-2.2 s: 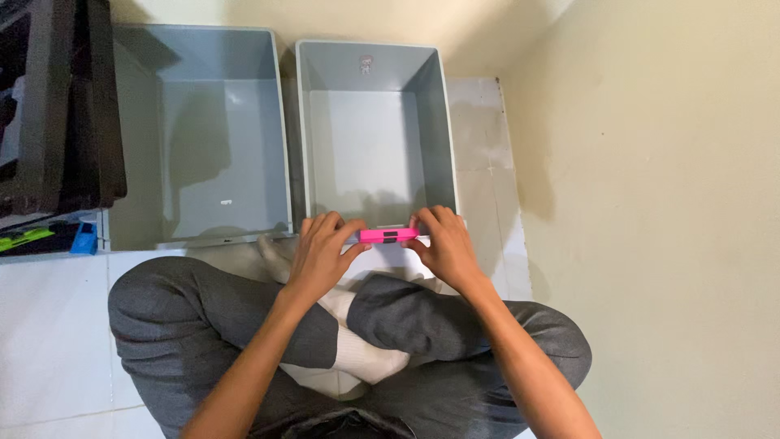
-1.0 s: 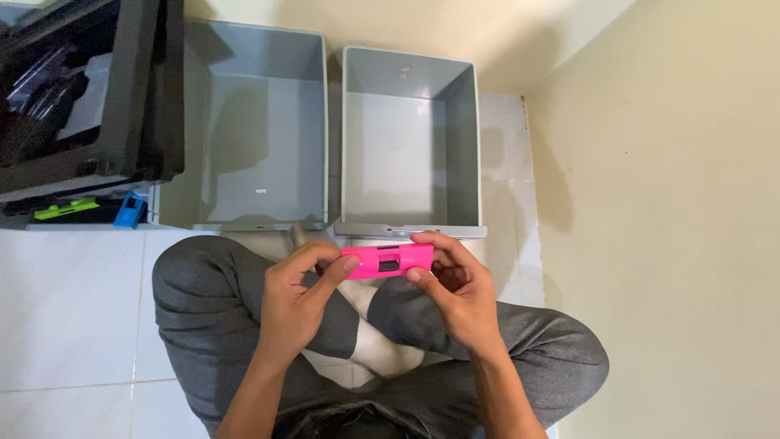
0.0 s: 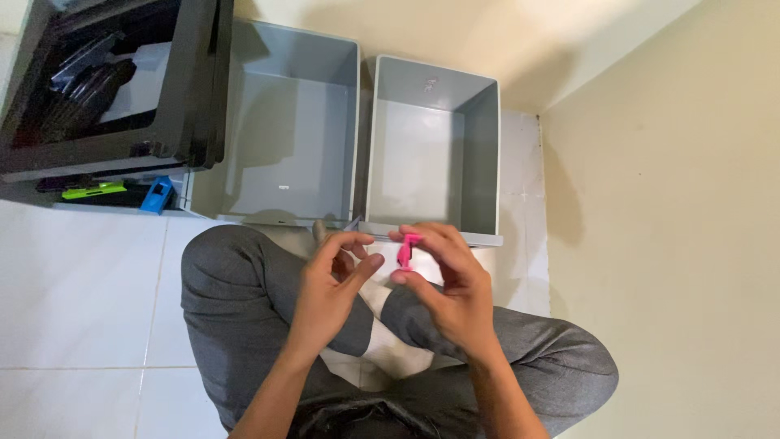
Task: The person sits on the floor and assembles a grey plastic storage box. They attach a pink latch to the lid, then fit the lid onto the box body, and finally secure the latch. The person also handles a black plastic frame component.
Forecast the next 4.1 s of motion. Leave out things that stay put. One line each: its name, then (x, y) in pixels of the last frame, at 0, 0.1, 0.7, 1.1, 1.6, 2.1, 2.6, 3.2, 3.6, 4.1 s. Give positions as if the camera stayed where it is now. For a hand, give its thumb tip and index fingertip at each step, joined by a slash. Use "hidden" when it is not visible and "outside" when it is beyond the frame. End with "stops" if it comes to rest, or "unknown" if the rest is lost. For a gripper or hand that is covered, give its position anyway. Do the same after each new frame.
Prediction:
pink plastic latch: (406, 252) (398, 257) (357, 262) (285, 259) (167, 267) (124, 230) (129, 192) (133, 205) stops
grey lid panel with handle recess: (429, 234) (429, 234) (429, 234) (429, 234) (429, 234) (429, 234) (429, 234) (429, 234) (429, 234) (424, 251)
left hand: (375, 263)/(371, 247) (366, 262)/(373, 249) (317, 268)/(323, 263) (251, 268)/(255, 257) (139, 283)/(148, 261) (115, 252)/(115, 246) (122, 214)/(126, 205) (127, 233)/(128, 224) (205, 236)/(212, 225) (365, 264)/(364, 245)
right hand: (391, 278)/(401, 229) (386, 280)/(392, 232) (352, 286)/(359, 228) (309, 275)/(308, 231) (184, 274)/(162, 233) (147, 264)/(138, 221) (139, 249)/(134, 210) (177, 253)/(170, 224) (340, 247)/(342, 221) (415, 260)/(417, 246)

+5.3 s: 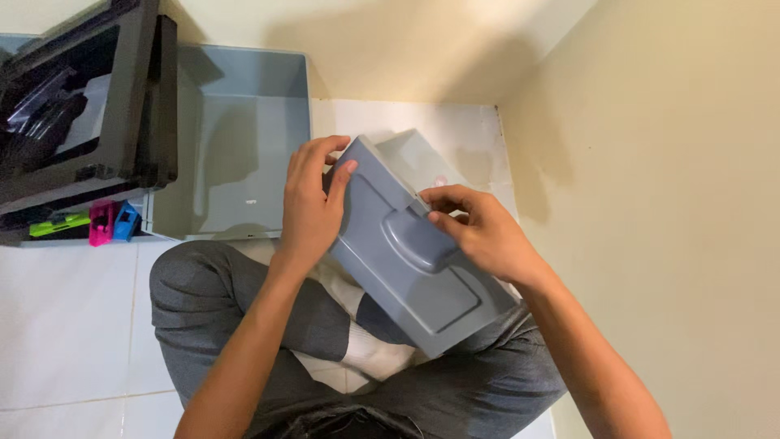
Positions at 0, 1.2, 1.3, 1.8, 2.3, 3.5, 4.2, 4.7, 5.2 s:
grey lid panel with handle recess: (408, 250) (433, 120) (444, 118) (428, 228) (405, 224) (376, 217) (348, 208) (339, 215) (286, 213)
light grey box body: (427, 183) (434, 236) (426, 260) (378, 340) (371, 341) (355, 333) (346, 329) (326, 332) (298, 336)
left hand: (354, 165)/(346, 141) (325, 209)/(310, 165) (311, 178)/(298, 131) (347, 220)/(354, 178) (330, 245)/(325, 199) (303, 274)/(289, 182) (257, 270)/(253, 191) (288, 239)/(241, 158) (396, 226)/(401, 189)
right hand: (431, 216)/(422, 201) (483, 187)/(499, 136) (477, 191)/(501, 135) (392, 227)/(379, 185) (372, 233)/(361, 198) (308, 217)/(318, 190) (406, 227)/(440, 180) (425, 240)/(447, 196) (414, 241)/(438, 225)

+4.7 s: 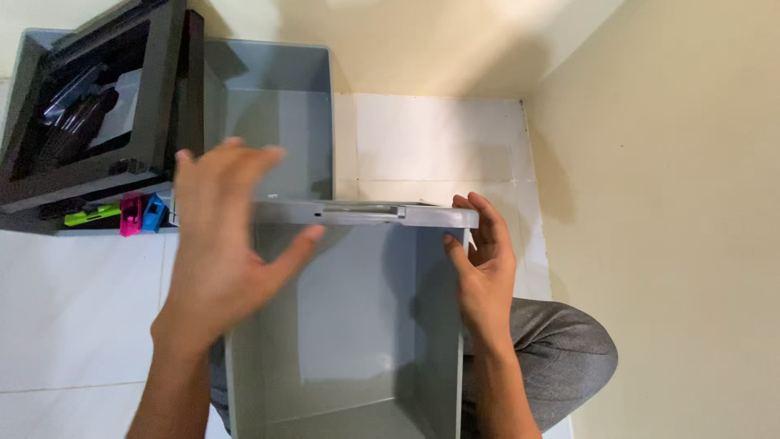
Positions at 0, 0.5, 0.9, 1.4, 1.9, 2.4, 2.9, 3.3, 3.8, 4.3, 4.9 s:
grey lid panel with handle recess: (360, 213) (312, 211) (313, 216) (306, 191) (318, 202) (310, 207) (345, 196) (366, 200) (390, 205) (458, 206) (456, 199)
light grey box body: (345, 329) (322, 333) (325, 332) (325, 325) (323, 326) (323, 327) (343, 323) (353, 322) (367, 321) (389, 311) (381, 298)
left hand: (314, 237)/(272, 157) (418, 226)/(424, 188) (393, 216)/(437, 190) (394, 190)/(426, 165) (359, 209)/(365, 187) (368, 219)/(380, 195) (280, 228)/(234, 157) (269, 224)/(243, 180) (289, 209)/(278, 192) (361, 168)/(353, 160) (369, 153)/(362, 145)
right hand: (446, 240)/(469, 196) (436, 241)/(461, 226) (431, 245)/(443, 232) (426, 253)/(437, 238) (432, 252)/(442, 239) (409, 218)/(424, 184) (450, 223)/(455, 202) (466, 227)/(470, 208) (480, 233)/(489, 211) (526, 261)/(534, 229) (541, 284)/(531, 269)

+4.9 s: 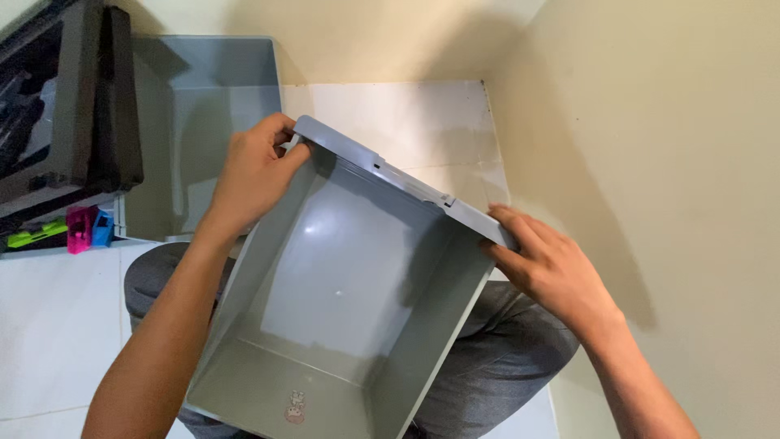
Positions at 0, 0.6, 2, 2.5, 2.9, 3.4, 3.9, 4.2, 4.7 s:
grey lid panel with handle recess: (408, 183) (510, 160) (516, 187) (437, 244) (404, 232) (388, 212) (389, 214) (396, 217) (410, 233)
light grey box body: (345, 293) (388, 237) (420, 131) (405, 156) (383, 139) (363, 118) stops
left hand: (312, 145)/(306, 137) (333, 157)/(312, 107) (372, 199)/(381, 196) (343, 182)/(355, 181) (322, 168)/(330, 163) (303, 158)/(313, 146) (314, 206)/(314, 189) (331, 247)/(327, 219) (348, 260)/(337, 236)
right hand: (507, 261)/(493, 246) (585, 263)/(570, 249) (455, 275)/(458, 246) (401, 268)/(387, 246) (370, 255)/(349, 236) (336, 231)/(324, 218) (331, 242)/(330, 222) (342, 244)/(340, 218) (359, 253)/(354, 233)

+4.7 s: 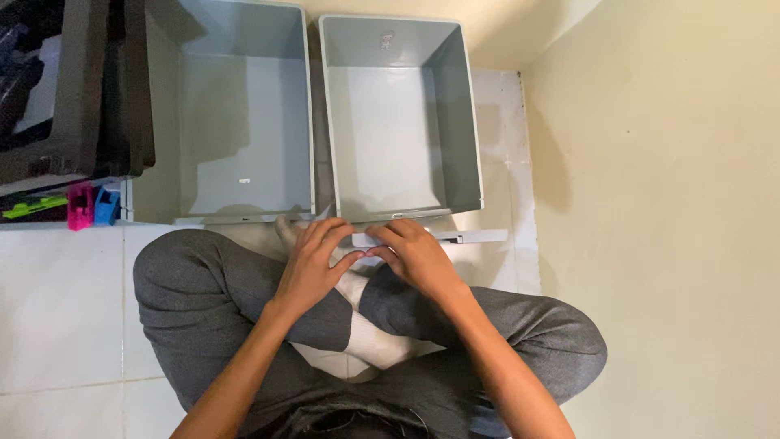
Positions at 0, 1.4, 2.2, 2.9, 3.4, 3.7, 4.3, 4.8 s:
grey lid panel with handle recess: (429, 238) (365, 258) (398, 231) (399, 235) (369, 251) (354, 255) (290, 236) outside
left hand: (360, 257)/(351, 230) (248, 223)/(251, 199) (280, 217)/(258, 184) (362, 283)/(365, 240) (260, 264)/(280, 241) (236, 267)/(262, 246) (127, 298)/(166, 257) outside
right hand: (374, 252)/(371, 231) (474, 233)/(472, 208) (498, 265)/(516, 217) (379, 310)/(358, 266) (467, 236)/(490, 215) (455, 238)/(448, 237) (394, 191)/(396, 176) (186, 165)/(191, 132)

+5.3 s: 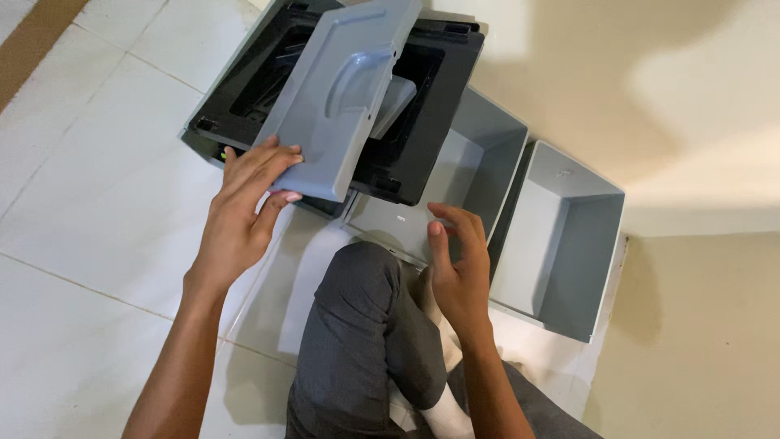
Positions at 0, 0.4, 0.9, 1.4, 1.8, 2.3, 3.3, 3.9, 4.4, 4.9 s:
grey lid panel with handle recess: (335, 98) (328, 89) (293, 66) (276, 56) (268, 68) stops
light grey box body: (555, 239) (555, 239) (555, 239) (555, 239) (555, 239) (555, 239) (557, 264) (568, 266) (575, 269) (594, 274)
left hand: (298, 196)/(299, 160) (291, 168)/(298, 135) (277, 148)/(269, 111) (280, 145)/(258, 104) (327, 181)/(313, 145) (486, 279)/(480, 253) (475, 308)/(494, 291) (504, 311)/(509, 297) (512, 327)/(512, 294) (486, 308)/(482, 273)
right hand: (433, 227)/(429, 210) (426, 221)/(424, 210) (431, 234)/(430, 217) (454, 255)/(452, 238) (482, 284)/(484, 264) (569, 327)/(588, 312) (591, 357)/(599, 336) (592, 361)/(605, 339) (582, 339)/(610, 337) (543, 313)/(563, 296)

